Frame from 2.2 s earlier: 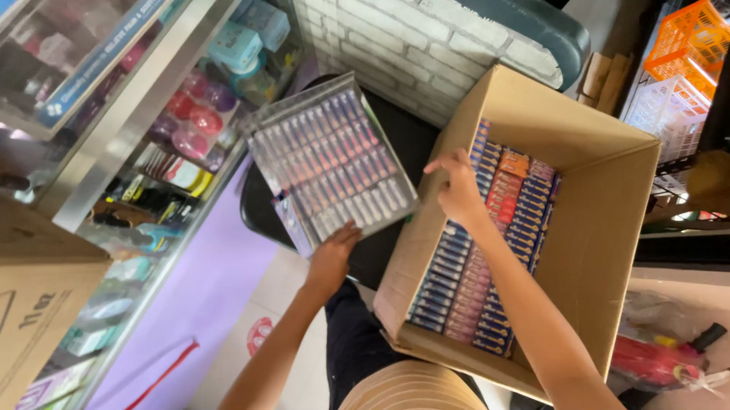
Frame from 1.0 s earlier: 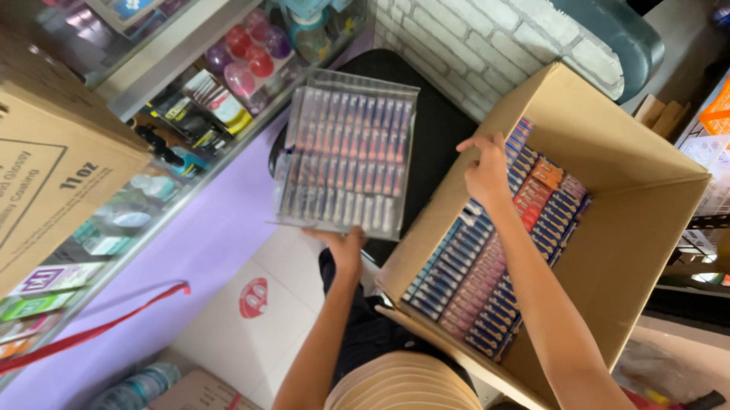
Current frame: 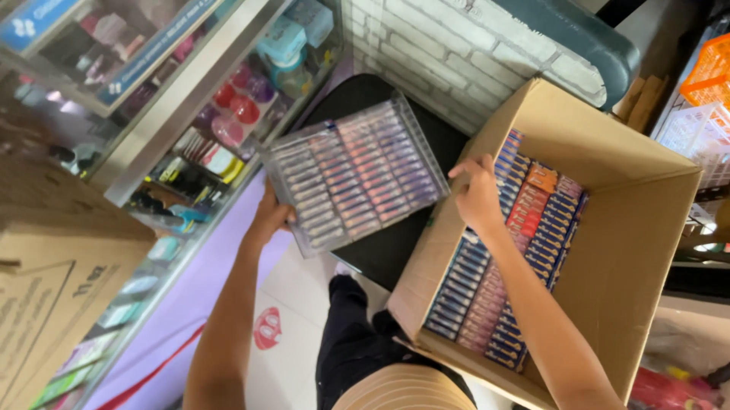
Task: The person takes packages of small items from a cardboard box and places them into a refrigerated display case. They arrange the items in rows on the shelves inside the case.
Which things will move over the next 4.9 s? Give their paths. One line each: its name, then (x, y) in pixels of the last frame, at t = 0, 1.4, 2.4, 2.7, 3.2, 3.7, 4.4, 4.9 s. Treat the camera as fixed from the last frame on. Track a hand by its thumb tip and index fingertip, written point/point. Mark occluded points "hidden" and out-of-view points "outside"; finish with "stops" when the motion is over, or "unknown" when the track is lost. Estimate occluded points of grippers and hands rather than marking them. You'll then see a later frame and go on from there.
clear acrylic display tray of lip balm packs: (354, 173) (388, 120) (382, 111) (377, 114) (383, 114) stops
open cardboard box of lip balm packs: (547, 245) (556, 254) (526, 245) (523, 243) (529, 243) (531, 237) (538, 232) (528, 237)
left hand: (292, 209)/(268, 168) (303, 123)/(303, 115) (297, 98)/(296, 96) (296, 104)/(291, 110) (355, 172)/(351, 166) (386, 205)/(402, 182) (384, 207)/(405, 177) (380, 214)/(401, 180)
right hand: (472, 190)/(454, 174) (479, 195)/(506, 163) (446, 173)/(466, 134) (447, 164)/(471, 133) (453, 166)/(480, 135) (455, 164)/(480, 129) (454, 138)/(481, 126) (436, 261)/(450, 225)

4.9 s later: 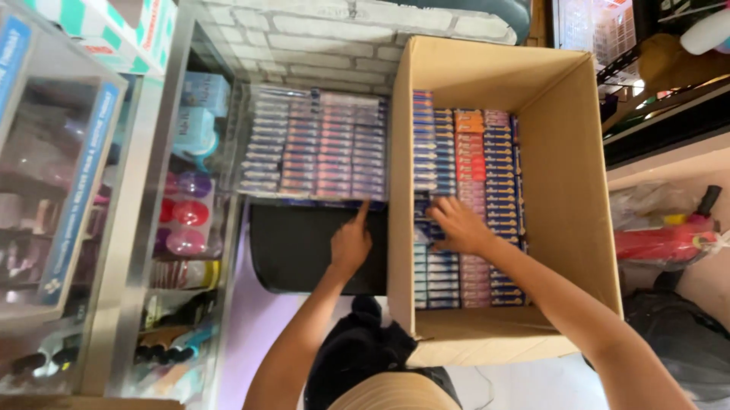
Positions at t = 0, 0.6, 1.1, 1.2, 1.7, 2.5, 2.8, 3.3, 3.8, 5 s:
bunch of blue lip balm packs: hidden hidden hidden hidden hidden hidden hidden hidden (257, 184) (435, 215)
left hand: (363, 236)/(365, 197) (379, 243)/(371, 222) (419, 292)/(408, 254) (417, 291)/(407, 254) (406, 295)/(399, 252) (414, 285)/(396, 246) (313, 241)/(303, 231) (277, 218)/(263, 193) (262, 212)/(259, 200) (436, 226)/(439, 217)
right hand: (435, 251)/(430, 214) (431, 218)/(427, 194) (419, 212)/(440, 176) (415, 209)/(435, 177) (413, 203)/(434, 168) (406, 205)/(436, 151) (407, 205)/(409, 159) (409, 189)/(406, 161) (406, 189)/(405, 160) (423, 206)/(406, 169)

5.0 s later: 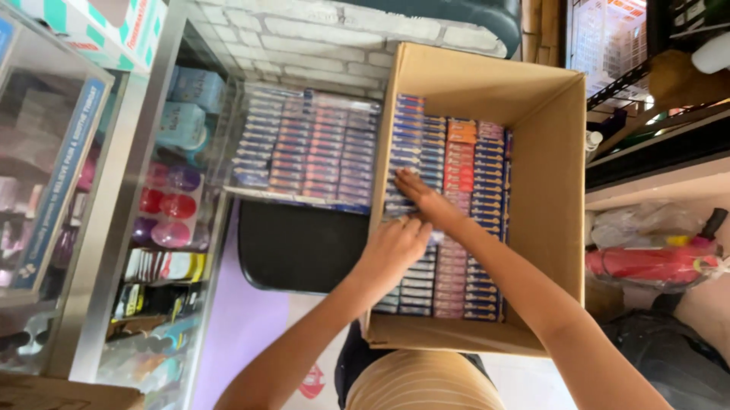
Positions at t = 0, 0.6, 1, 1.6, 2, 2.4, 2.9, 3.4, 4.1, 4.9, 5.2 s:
bunch of blue lip balm packs: (417, 229) (426, 239) (406, 213) (403, 207) (411, 191) (411, 191) (411, 191) (411, 191) hidden hidden hidden
left hand: (417, 241)/(421, 231) (443, 228)/(443, 231) (416, 221)/(416, 223) (418, 242)/(414, 230) (287, 204)/(284, 194) (265, 209)/(257, 195) (283, 180)/(276, 172) (271, 194)/(259, 194) (317, 181)/(313, 182) (342, 202)/(338, 195) (296, 187)/(281, 184)
right hand: (413, 216)/(398, 178) (446, 245)/(432, 227) (417, 223)/(421, 220) (410, 221)/(417, 193) (402, 214)/(397, 192) stops

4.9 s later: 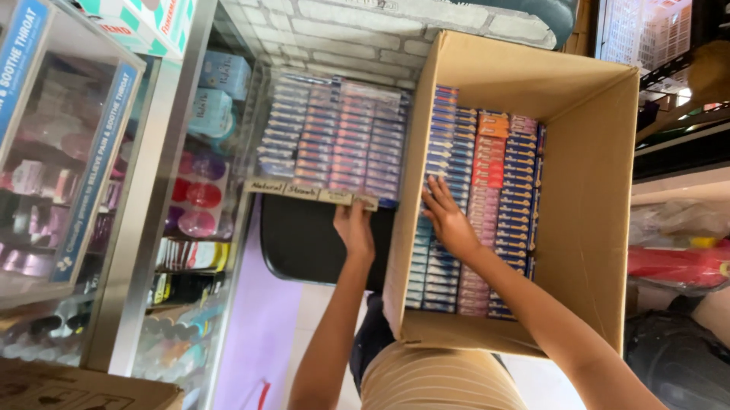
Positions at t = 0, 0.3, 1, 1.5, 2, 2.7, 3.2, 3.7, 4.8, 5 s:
bunch of blue lip balm packs: hidden hidden hidden hidden hidden hidden (273, 152) (272, 155) (461, 247) (449, 261)
left hand: (360, 200)/(356, 192) (313, 183)/(297, 178) (245, 166)/(248, 172) (287, 169)/(293, 184) (370, 186)/(370, 198) (381, 183)/(378, 193) (297, 198)/(297, 193) (282, 199)/(273, 165) (449, 254)/(439, 233) (453, 249)/(454, 245)

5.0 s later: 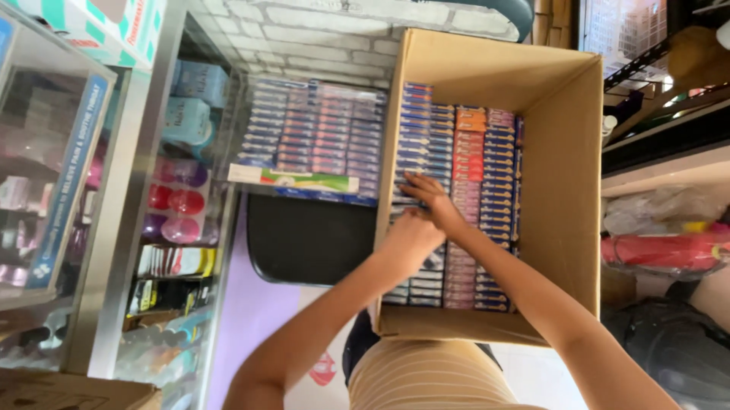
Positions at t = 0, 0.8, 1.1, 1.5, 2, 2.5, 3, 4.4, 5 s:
bunch of blue lip balm packs: (427, 253) (408, 206) (407, 201) (405, 197) (413, 199) hidden hidden hidden hidden
bunch of blue lip balm packs: hidden hidden hidden hidden (258, 153) (257, 164) (250, 196) (412, 213) (407, 262)
left hand: (429, 240)/(430, 236) (421, 226)/(422, 224) (427, 226)/(425, 223) (421, 227)/(422, 223) (262, 206)/(261, 198) (262, 201)/(256, 166) (253, 206)/(244, 196) (417, 217)/(416, 211) (423, 249)/(427, 245)
right hand: (410, 212)/(402, 186) (415, 212)/(401, 197) (412, 208)/(402, 194) (414, 223)/(402, 202) (411, 218)/(401, 196) (412, 219)/(403, 198) (412, 217)/(404, 198) (421, 225)/(408, 197) (424, 223)/(406, 202)

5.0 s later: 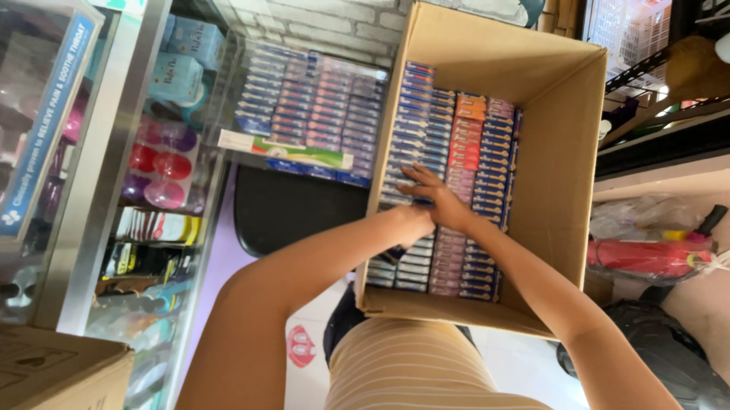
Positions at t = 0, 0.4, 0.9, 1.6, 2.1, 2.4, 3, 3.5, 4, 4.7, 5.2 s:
bunch of blue lip balm packs: (395, 251) (393, 258) (388, 239) (400, 195) (401, 192) hidden hidden hidden hidden hidden hidden
bunch of blue lip balm packs: hidden hidden hidden hidden hidden hidden (260, 127) (263, 112) (252, 163) (435, 251) (394, 222)
left hand: (412, 239)/(416, 236) (405, 250)/(418, 243) (394, 255)/(411, 245) (404, 223)/(400, 217) (403, 200)/(396, 199) (436, 186)/(440, 180) (261, 171)/(259, 156) (264, 151)/(267, 119) (254, 176)/(252, 158) (414, 256)/(431, 238) (424, 230)/(424, 233)
right hand: (414, 212)/(398, 189) (411, 207)/(398, 187) (408, 208)/(396, 188) (419, 214)/(400, 188) (406, 229)/(417, 180) (404, 220)/(402, 199) (399, 217)/(395, 190) (400, 217)/(397, 191) (399, 217)/(396, 192) (403, 215)/(397, 186) (419, 207)/(389, 186)

